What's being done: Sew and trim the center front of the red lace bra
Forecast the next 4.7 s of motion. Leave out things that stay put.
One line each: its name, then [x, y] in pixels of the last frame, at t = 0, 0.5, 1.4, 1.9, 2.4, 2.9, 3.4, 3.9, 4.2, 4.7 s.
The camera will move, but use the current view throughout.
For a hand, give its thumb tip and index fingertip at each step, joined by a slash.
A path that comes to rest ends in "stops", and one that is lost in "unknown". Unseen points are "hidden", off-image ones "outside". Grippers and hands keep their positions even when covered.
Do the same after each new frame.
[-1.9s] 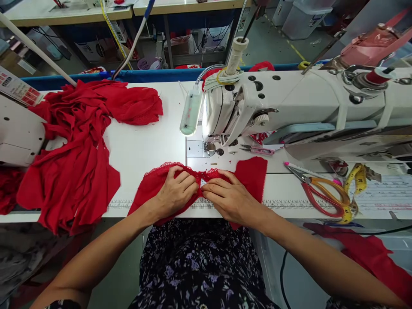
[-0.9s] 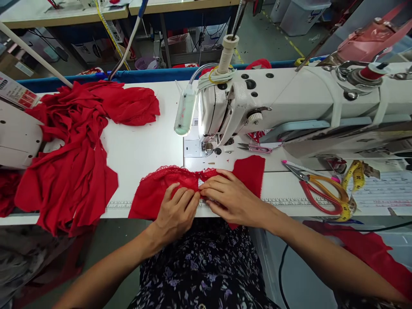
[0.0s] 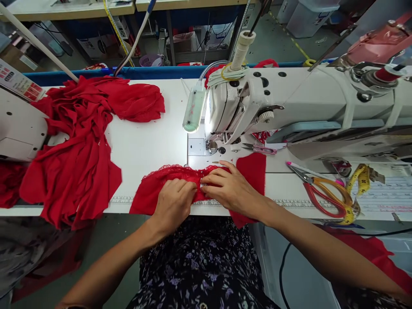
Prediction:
red lace bra: [198, 183] [200, 183] [202, 184] [201, 186] [196, 191] [198, 190] [200, 189] [198, 191] stops
awl with maroon handle: [261, 10] [261, 10] [261, 10] [261, 10] [261, 10] [261, 10] [276, 75] [286, 121] [213, 186] [209, 184]
left hand: [196, 190]/[196, 191] [196, 185]/[195, 190] [195, 203]/[204, 199] [200, 184]/[200, 194] [192, 182]/[196, 176] [193, 179]/[197, 176] [193, 180]/[193, 176] [192, 181]/[195, 175] [192, 180]/[198, 175] [193, 180]/[199, 174]
right hand: [207, 190]/[202, 191] [208, 190]/[203, 192] [211, 176]/[208, 169] [205, 199]/[198, 196] [205, 175]/[200, 170] [201, 172]/[203, 180] unknown

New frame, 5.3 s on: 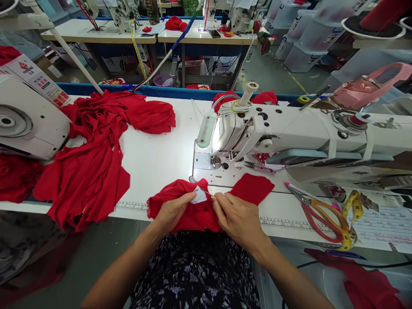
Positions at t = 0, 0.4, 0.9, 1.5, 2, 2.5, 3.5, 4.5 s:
red lace bra: [201, 202] [200, 202] [200, 202] [200, 202] [202, 202] [204, 202] [208, 188] [209, 185]
awl with maroon handle: [212, 197] [210, 196] [210, 195] [210, 195] [237, 178] [260, 176] stops
left hand: [198, 190]/[203, 187] [198, 189]/[203, 185] [198, 188]/[203, 184] [199, 188]/[205, 183] [193, 184]/[199, 182] [183, 211]/[182, 202] [203, 197]/[210, 184] [202, 194]/[211, 179]
right hand: [215, 199]/[220, 207] [215, 200]/[219, 208] [215, 198]/[220, 208] [214, 198]/[219, 207] [240, 182]/[241, 177] [235, 222]/[219, 212] [223, 203]/[213, 200] [213, 199]/[207, 197]

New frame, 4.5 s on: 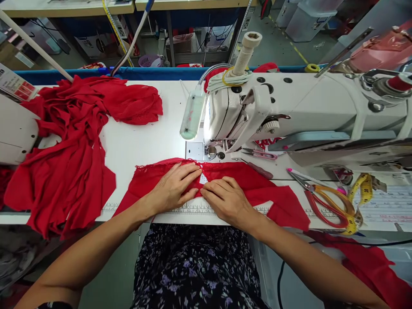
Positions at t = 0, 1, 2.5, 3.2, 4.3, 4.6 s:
left hand: [196, 189]/[205, 173] [192, 184]/[197, 185] [190, 175]/[196, 182] [196, 177]/[198, 182] [200, 211]/[203, 194] [200, 211]/[202, 192]
right hand: [208, 194]/[201, 193] [208, 193]/[200, 193] [207, 193]/[201, 192] [208, 193]/[201, 192] [207, 178]/[198, 179] [206, 172]/[197, 171]

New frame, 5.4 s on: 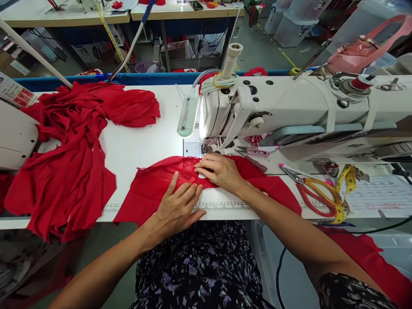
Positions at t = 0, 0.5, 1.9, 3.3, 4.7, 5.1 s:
left hand: [205, 209]/[205, 187] [198, 182]/[200, 165] [197, 182]/[197, 159] [188, 186]/[198, 184] [187, 187]/[200, 182] [184, 188]/[200, 182]
right hand: [197, 168]/[196, 168] [208, 185]/[201, 165] [206, 183]/[199, 164] stops

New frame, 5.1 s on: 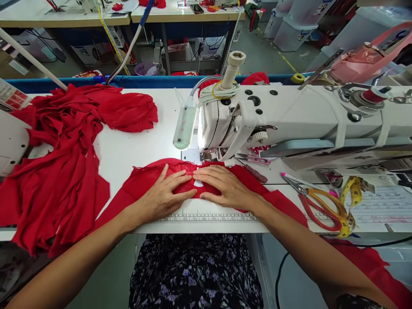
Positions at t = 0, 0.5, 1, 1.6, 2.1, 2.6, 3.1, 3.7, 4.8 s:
left hand: [182, 198]/[198, 192] [194, 187]/[199, 183] [194, 188]/[197, 171] [193, 188]/[197, 170] [194, 188]/[196, 169] [193, 189]/[193, 166] [193, 188]/[192, 165] [194, 190]/[191, 166] [197, 197]/[192, 166]
right hand: [201, 195]/[192, 179] [206, 190]/[198, 178] [205, 195]/[201, 176] [204, 195]/[202, 176] [204, 193]/[200, 173] [203, 197]/[201, 171] [203, 196]/[201, 171] [202, 199]/[200, 170] [203, 204]/[200, 169]

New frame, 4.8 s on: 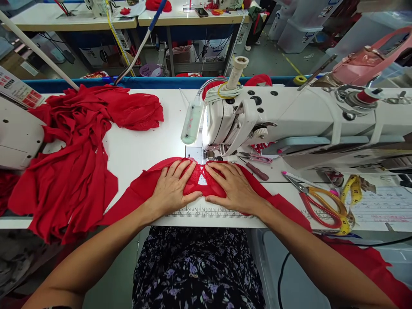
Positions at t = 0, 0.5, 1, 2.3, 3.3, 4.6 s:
red lace bra: [202, 179] [202, 179] [203, 182] [157, 215] [169, 220] [175, 216]
right hand: [206, 199]/[204, 165] [206, 199]/[204, 166] [225, 174]/[225, 161] [179, 189]/[179, 194] [180, 199]/[174, 197] [193, 195]/[184, 192]

